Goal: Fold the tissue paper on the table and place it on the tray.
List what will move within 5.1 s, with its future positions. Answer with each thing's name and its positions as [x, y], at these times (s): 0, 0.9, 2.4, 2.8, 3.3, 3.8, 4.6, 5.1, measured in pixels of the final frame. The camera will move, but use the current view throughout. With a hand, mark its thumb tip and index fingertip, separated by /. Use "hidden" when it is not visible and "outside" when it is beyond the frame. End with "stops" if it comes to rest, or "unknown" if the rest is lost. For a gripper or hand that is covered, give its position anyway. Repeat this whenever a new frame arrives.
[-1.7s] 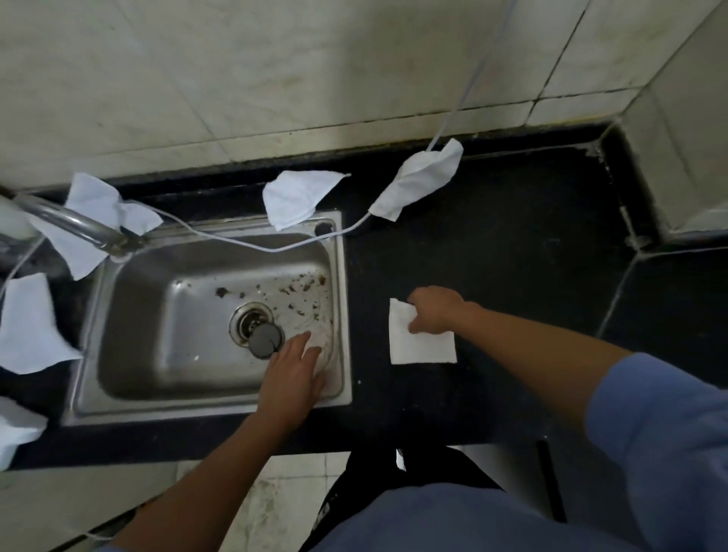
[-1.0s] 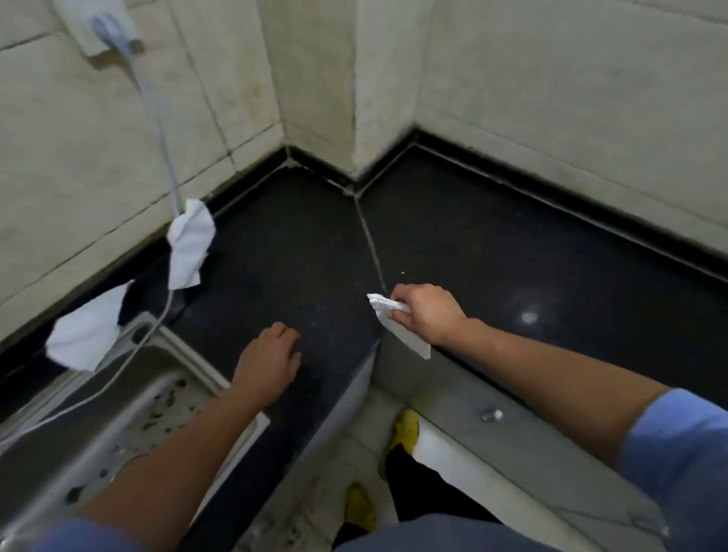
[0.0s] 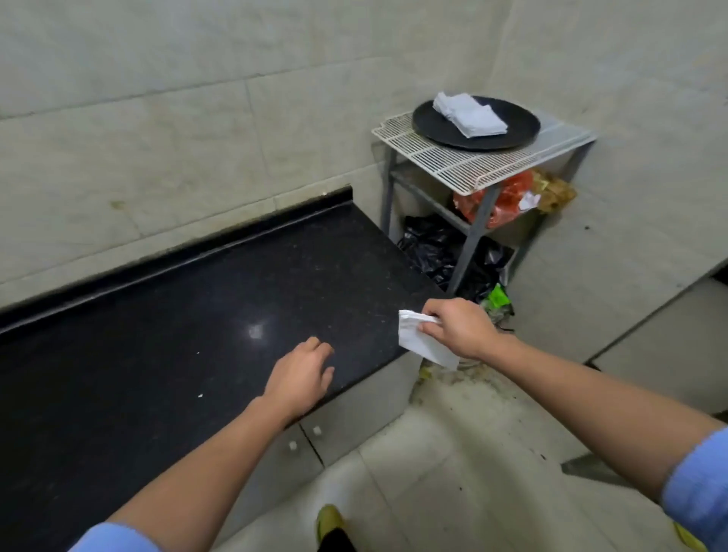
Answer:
white tissue: [423, 339] [511, 102] [504, 74] [504, 74] hidden hidden hidden hidden
left hand: [332, 363]/[332, 345] [446, 160]/[445, 156] [457, 135]/[449, 137] [397, 171]/[388, 168] [217, 437]/[206, 442] outside unknown
right hand: [417, 324]/[425, 321] [521, 82]/[516, 84] [444, 103]/[442, 95] [403, 90]/[395, 87] [236, 302]/[230, 301] outside outside unknown

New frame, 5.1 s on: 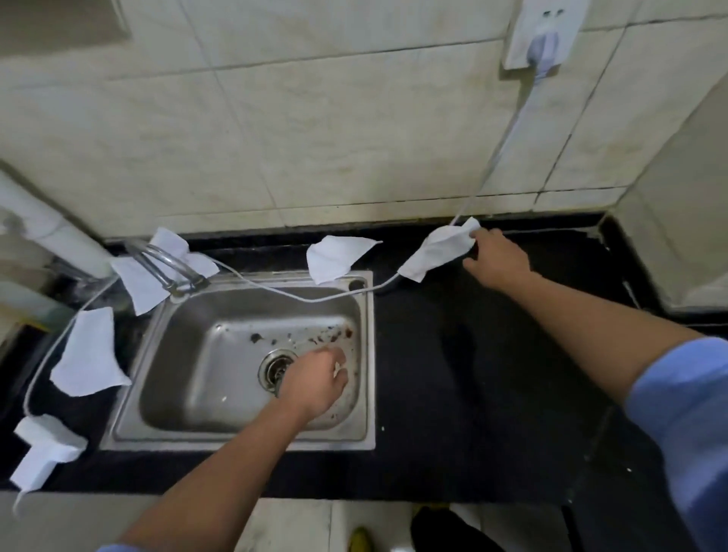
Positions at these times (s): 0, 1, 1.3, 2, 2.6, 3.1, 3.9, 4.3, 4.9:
white tissue: [439, 248] [463, 312] [478, 369] [480, 385] [475, 390] [475, 387] [489, 405] stops
left hand: [345, 365]/[344, 358] [390, 343]/[388, 340] [400, 374]/[398, 371] [419, 415]/[421, 409] [447, 370]/[449, 349] [455, 448]/[451, 424] [436, 364]/[445, 366] [445, 353]/[448, 352] [429, 402]/[429, 401]
right hand: [465, 261]/[473, 238] [496, 318]/[493, 311] [495, 435]/[491, 419] [554, 363]/[557, 354] [540, 381]/[536, 359] [520, 481]/[526, 466] [567, 422]/[562, 417] [566, 406]/[564, 401] [546, 460]/[541, 465]

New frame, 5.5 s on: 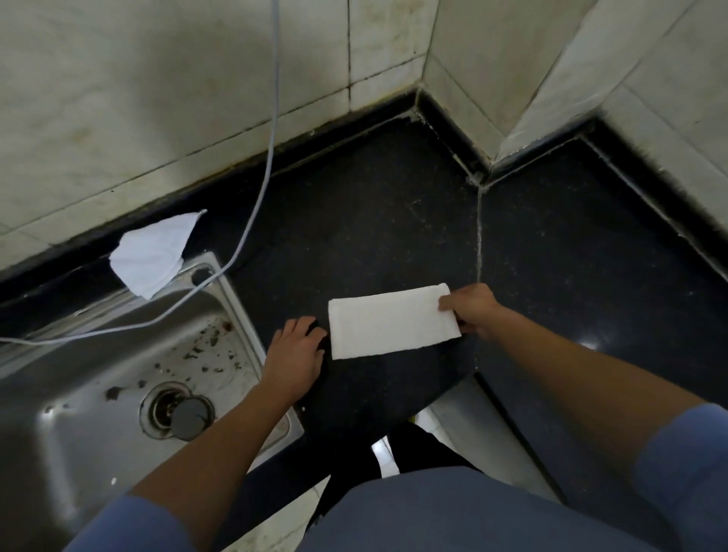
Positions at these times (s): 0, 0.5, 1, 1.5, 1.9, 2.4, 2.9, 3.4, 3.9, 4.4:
white tissue: [392, 322] [353, 327] [349, 325] [355, 325] [358, 338] [478, 410] outside outside hidden hidden
left hand: [323, 346]/[326, 325] [266, 386]/[269, 368] [336, 342]/[339, 313] [323, 363]/[313, 329] [290, 417]/[275, 392] [353, 396]/[350, 371] outside outside outside unknown
right hand: [438, 307]/[443, 306] [331, 327]/[345, 320] [364, 342]/[360, 308] [357, 315]/[353, 286] [352, 328]/[348, 311] [457, 365]/[476, 367] outside outside unknown

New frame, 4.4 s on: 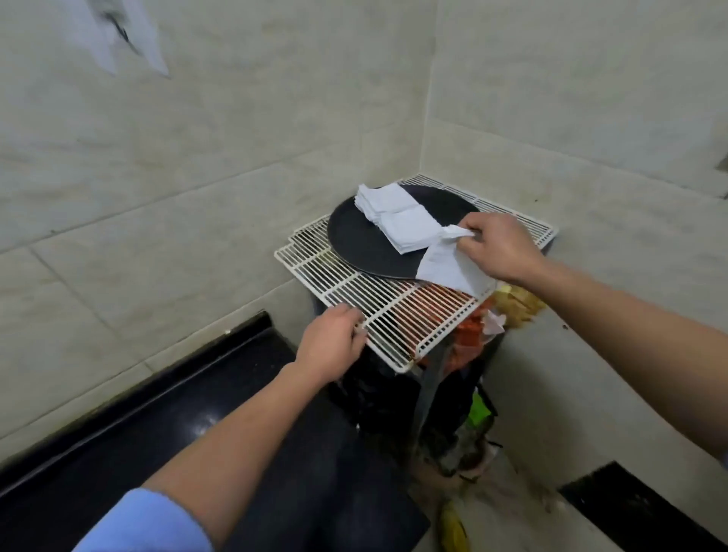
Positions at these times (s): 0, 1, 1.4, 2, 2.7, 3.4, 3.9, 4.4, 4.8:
white tissue: [453, 264] [424, 216] [428, 217] [445, 240] hidden hidden hidden hidden hidden
left hand: [364, 330]/[361, 326] [395, 270]/[381, 268] [394, 272]/[378, 260] outside unknown
right hand: [462, 238]/[454, 236] [397, 232]/[390, 209] [398, 229]/[394, 206] [260, 427]/[245, 414] unknown

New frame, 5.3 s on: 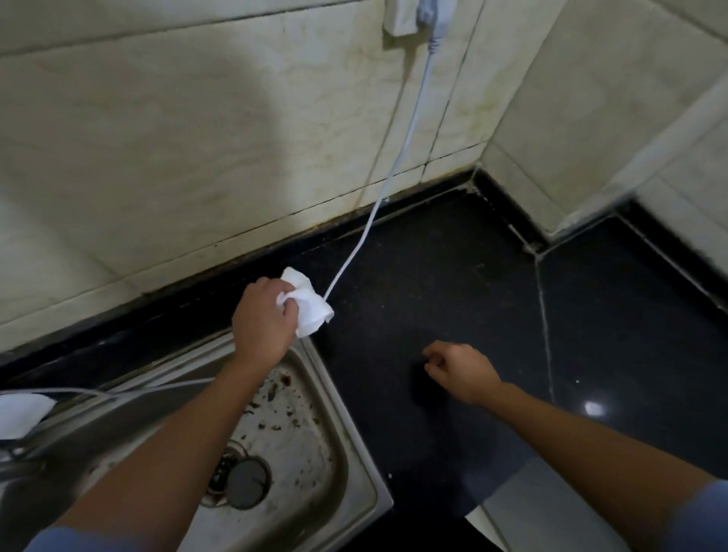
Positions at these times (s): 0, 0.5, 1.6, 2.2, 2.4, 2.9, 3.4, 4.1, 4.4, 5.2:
white tissue: [305, 303] [440, 371] [514, 408] [486, 379] [461, 357] [466, 362] [454, 376] [485, 401] [475, 393] [468, 391]
left hand: [288, 299]/[289, 293] [425, 406]/[430, 380] [485, 423]/[477, 408] [444, 377]/[446, 371] [423, 357]/[408, 353] [427, 393]/[419, 392] [451, 443]/[441, 428] [447, 433]/[445, 431] [420, 391]/[417, 390] [422, 441]/[415, 436]
right hand: [427, 365]/[425, 354] [513, 384]/[503, 372] [532, 395]/[557, 404] [516, 341]/[525, 344] [500, 325]/[503, 317] [511, 352]/[518, 355] [509, 429]/[500, 415] [549, 416]/[544, 413] [511, 357]/[509, 352] [531, 400]/[526, 398]

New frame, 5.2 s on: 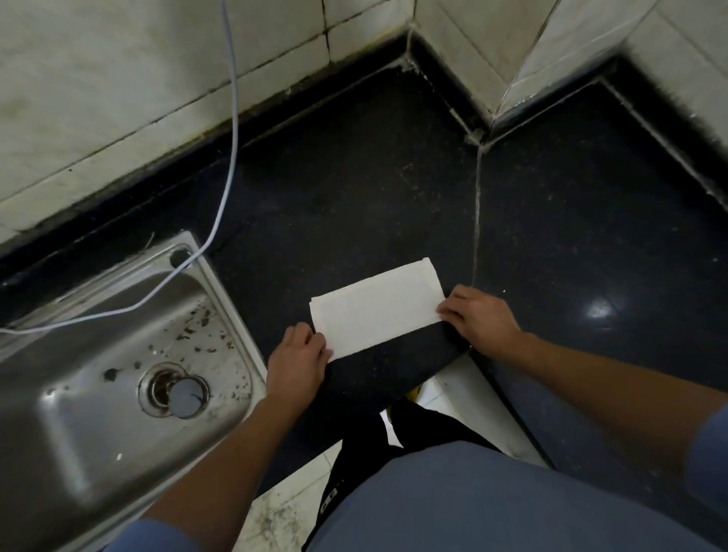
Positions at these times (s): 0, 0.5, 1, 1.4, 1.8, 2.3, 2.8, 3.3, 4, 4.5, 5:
white tissue: [378, 308] [378, 308] [342, 317] [348, 319] [346, 319] [344, 324] [346, 340] [492, 486] outside outside hidden
left hand: [325, 359]/[316, 355] [327, 347]/[324, 317] [272, 369]/[270, 353] [336, 346]/[327, 312] [337, 349]/[327, 311] [312, 368]/[303, 343] [273, 402]/[266, 381] [367, 408]/[372, 390] outside outside unknown
right hand: [443, 314]/[440, 311] [424, 284]/[432, 282] [315, 332]/[325, 322] [363, 292]/[363, 282] [406, 364]/[382, 345] [346, 303]/[340, 279] [349, 328]/[345, 319] [502, 492]/[511, 460] outside outside unknown

